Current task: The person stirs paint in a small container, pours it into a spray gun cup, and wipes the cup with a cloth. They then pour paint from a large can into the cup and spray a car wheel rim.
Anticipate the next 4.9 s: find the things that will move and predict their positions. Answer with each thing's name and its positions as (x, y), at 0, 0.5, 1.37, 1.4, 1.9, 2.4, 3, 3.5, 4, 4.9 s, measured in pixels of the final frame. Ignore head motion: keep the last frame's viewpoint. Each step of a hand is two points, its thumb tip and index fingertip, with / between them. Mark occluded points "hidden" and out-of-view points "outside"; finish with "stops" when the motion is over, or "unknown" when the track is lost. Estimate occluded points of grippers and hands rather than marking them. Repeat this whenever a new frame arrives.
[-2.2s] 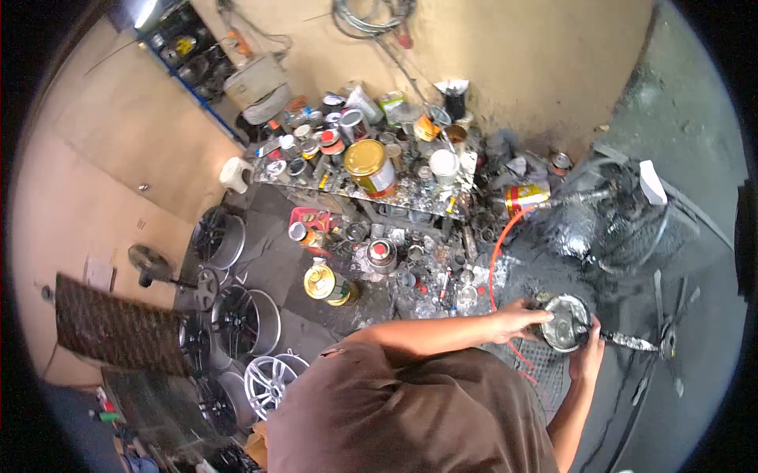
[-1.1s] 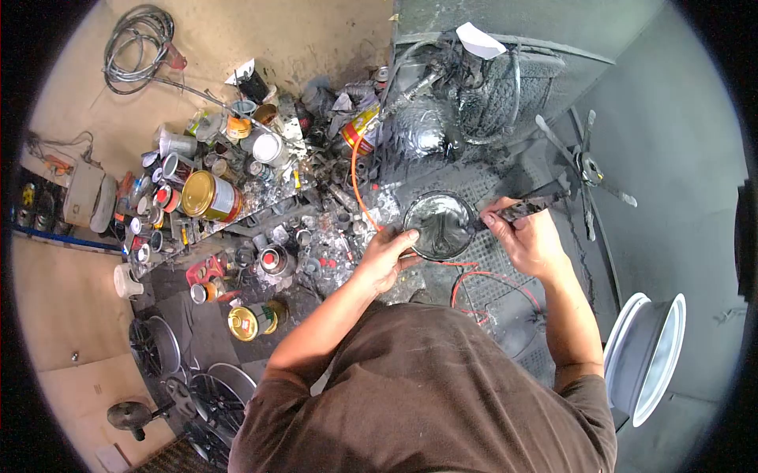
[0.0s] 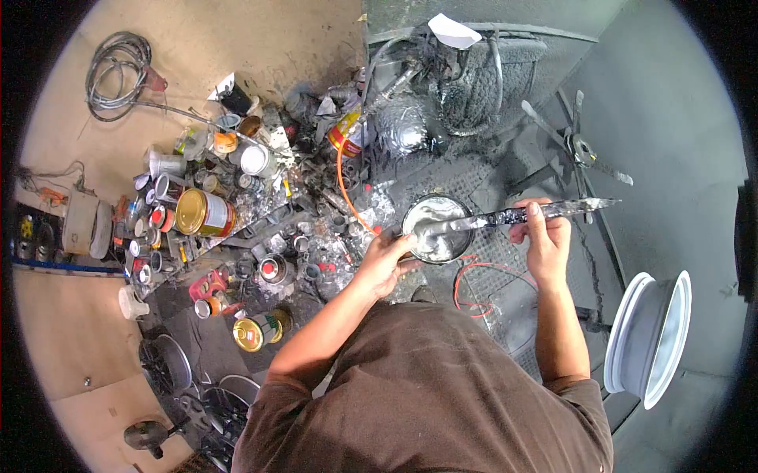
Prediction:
small black paint can: (437, 229) (441, 233) (445, 234) (445, 233) (451, 234) (455, 235) (460, 233) (462, 230) (472, 229) (489, 176)
paint-covered stirring stick: (519, 215) (519, 228) (519, 226) (519, 224) (529, 226) (534, 233) (545, 225) (552, 217) (539, 221) (564, 173)
left hand: (411, 234)/(414, 226) (417, 234)/(418, 229) (419, 236)/(421, 229) (420, 236)/(421, 230) (424, 235)/(427, 229) (430, 238)/(433, 230) (434, 236)/(436, 230) (437, 232)/(440, 227) (448, 230)/(451, 225) (341, 243)/(325, 222)
right hand: (527, 203)/(513, 206) (489, 236)/(486, 231) (485, 223)/(485, 215) (488, 222)/(488, 214) (500, 225)/(495, 221) (506, 231)/(501, 225) (516, 225)/(515, 220) (533, 212)/(528, 209) (500, 220)/(485, 214) (523, 167)/(502, 164)

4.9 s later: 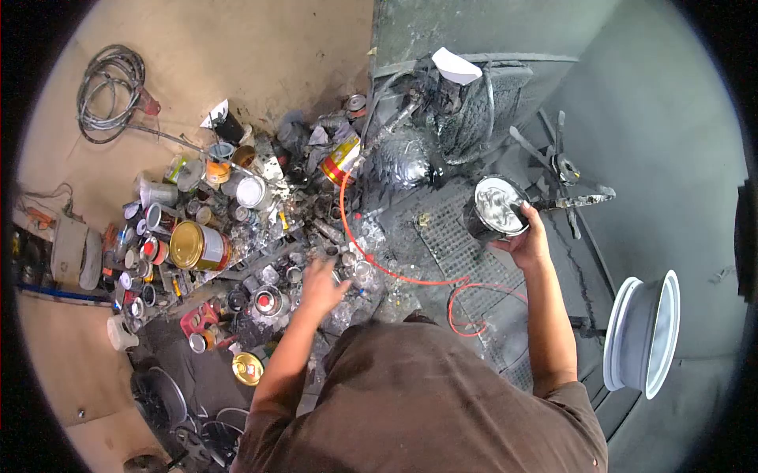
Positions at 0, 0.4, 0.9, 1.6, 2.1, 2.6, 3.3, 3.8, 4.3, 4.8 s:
small black paint can: (495, 209) (525, 143) (518, 68) (499, 46) (505, 43) (507, 38) (458, 50) (254, 201) (225, 246) (218, 241)
paint-covered stirring stick: (563, 202) (583, 139) (564, 55) (537, 20) (539, 15) (540, 15) (503, 13) (299, 164) hidden hidden
left hand: (352, 278)/(333, 258) (326, 290)/(308, 285) (358, 270)/(338, 271) (367, 268)/(345, 266) (370, 266)/(350, 267) (370, 270)/(348, 270) (350, 354)/(338, 364) (317, 374)/(312, 381) (326, 420)/(327, 426) (332, 407)/(335, 411)
right hand: (527, 200)/(505, 196) (552, 135)/(530, 135) (537, 57)/(518, 64) (513, 31)/(503, 42) (516, 28)/(507, 38) (517, 22)/(506, 35) (482, 24)/(461, 37) (280, 179)/(273, 184) (237, 239)/(244, 239) (230, 232)/(243, 237)

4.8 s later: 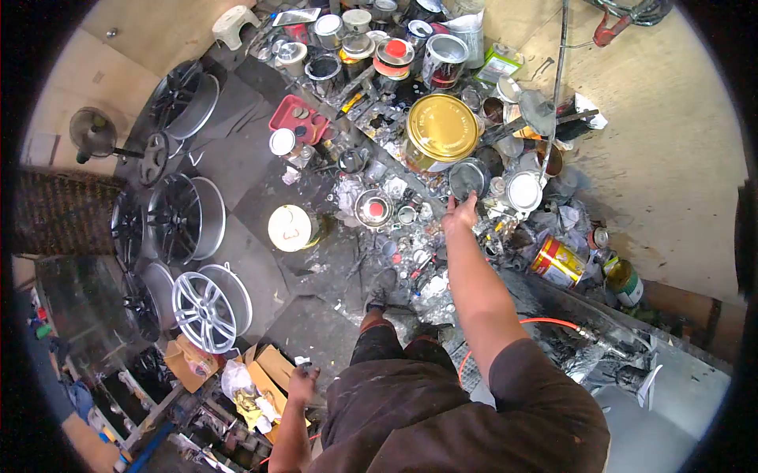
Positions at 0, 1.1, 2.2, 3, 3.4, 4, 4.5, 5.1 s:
yellow cloth: (249, 406) (249, 406) (249, 406) (249, 406) (249, 406) (235, 444) (239, 469) (229, 455)
left hand: (317, 368)/(309, 365) (323, 373)/(316, 363) (288, 445)/(288, 441) (260, 431)/(261, 431) (252, 407)/(254, 409) (241, 453)/(240, 452) (235, 472)/(233, 461) (224, 457)/(225, 453)
right hand: (478, 187)/(468, 195) (430, 332)/(436, 316) (340, 377)/(342, 372) (262, 346)/(267, 341) (324, 352)/(326, 347) (230, 429)/(232, 416) outside/(232, 471) (230, 457)/(229, 449)

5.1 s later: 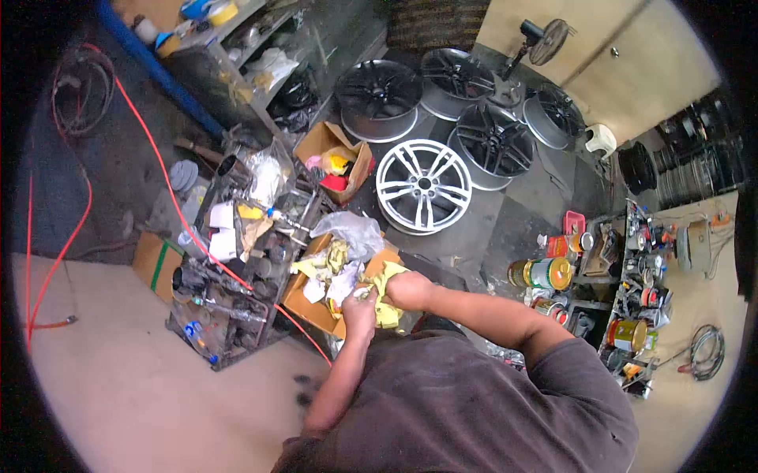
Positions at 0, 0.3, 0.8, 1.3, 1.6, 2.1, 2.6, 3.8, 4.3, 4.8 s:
red air hose: (525, 427) (525, 427) (525, 427) (525, 427) (525, 427) (525, 427) (525, 427) (497, 426) (467, 434) (417, 470)
yellow cloth: (386, 293) (381, 261) (370, 248) (370, 271) (371, 273) (467, 321) hidden hidden hidden hidden
left hand: (371, 284)/(374, 282) (371, 266)/(372, 255) (374, 262)/(371, 250) (348, 290)/(340, 274) (334, 293)/(328, 279) (479, 354)/(479, 345) (528, 385)/(526, 377) (591, 345)/(588, 341) (578, 441)/(574, 442) outside/(519, 471)
right hand: (385, 296)/(399, 291) (374, 273)/(375, 270) (369, 243)/(368, 255) (413, 243)/(415, 252) (491, 330)/(495, 333) (502, 410)/(486, 411) outside outside outside outside

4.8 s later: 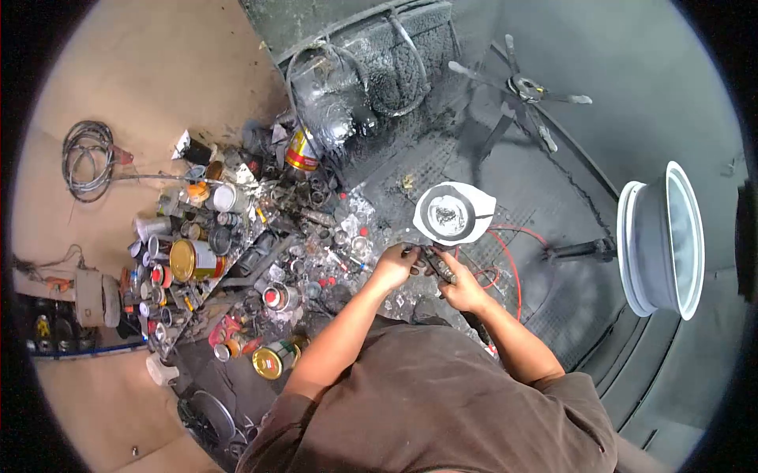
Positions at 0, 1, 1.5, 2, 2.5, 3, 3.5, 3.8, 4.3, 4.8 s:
spray gun with cup and paper strainer: (445, 236) (456, 254) (456, 251) (420, 264) (336, 296) (266, 313) (266, 317) (283, 321) (282, 328) (344, 359)
red air hose: (512, 263) (515, 269) (519, 269) (488, 252) (456, 261) (361, 327) (363, 326) (366, 287) (381, 274) (487, 280)
green and white can with gold top: (274, 361) (274, 361) (274, 361) (274, 361) (274, 361) (274, 361) (274, 361) (270, 362) (271, 357) (267, 335)
left hand: (416, 246)/(417, 252) (422, 260)/(422, 267) (428, 260)/(426, 262) (395, 338)/(390, 325) (292, 372)/(298, 373) (269, 366)/(270, 361) (269, 363)/(271, 360) (267, 363)/(270, 362) (264, 352)/(272, 353) (270, 345)/(265, 332)
right hand: (445, 281)/(434, 246) (438, 289)/(437, 263) (443, 287)/(444, 262) (411, 296)/(406, 272) (344, 324)/(332, 305) (275, 336)/(270, 317) (273, 341)/(270, 324) (288, 345)/(284, 329) (287, 349)/(279, 336) (357, 373)/(355, 364)

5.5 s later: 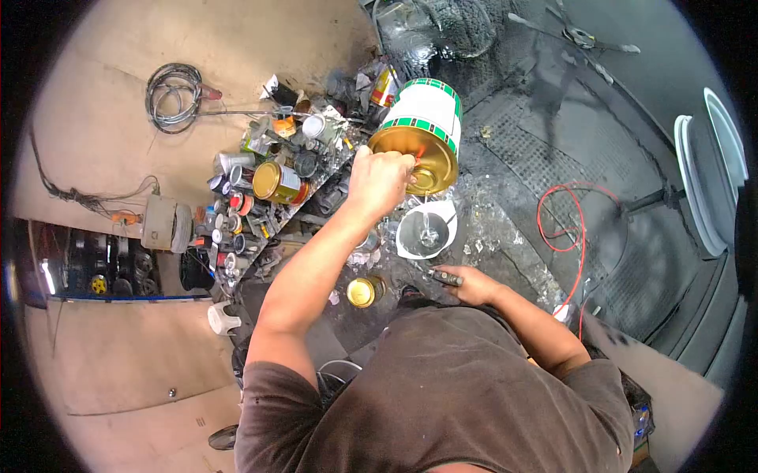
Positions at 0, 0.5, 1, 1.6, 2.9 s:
spray gun with cup and paper strainer: (431, 251) (431, 266) (429, 268) (417, 267) (380, 248)
red air hose: (582, 236) (592, 247) (597, 239) (586, 230) (377, 215)
green and white can with gold top: (418, 136) (422, 139) (418, 145) (401, 159) (339, 291)
left hand: (411, 173)/(408, 168) (415, 172)/(412, 166) (416, 177)/(405, 168) (398, 194)/(388, 185) (342, 298)/(340, 294)
right hand: (447, 287)/(433, 266) (452, 302)/(437, 282) (454, 302)/(439, 283) (442, 297)/(426, 280) (374, 276)/(367, 255)

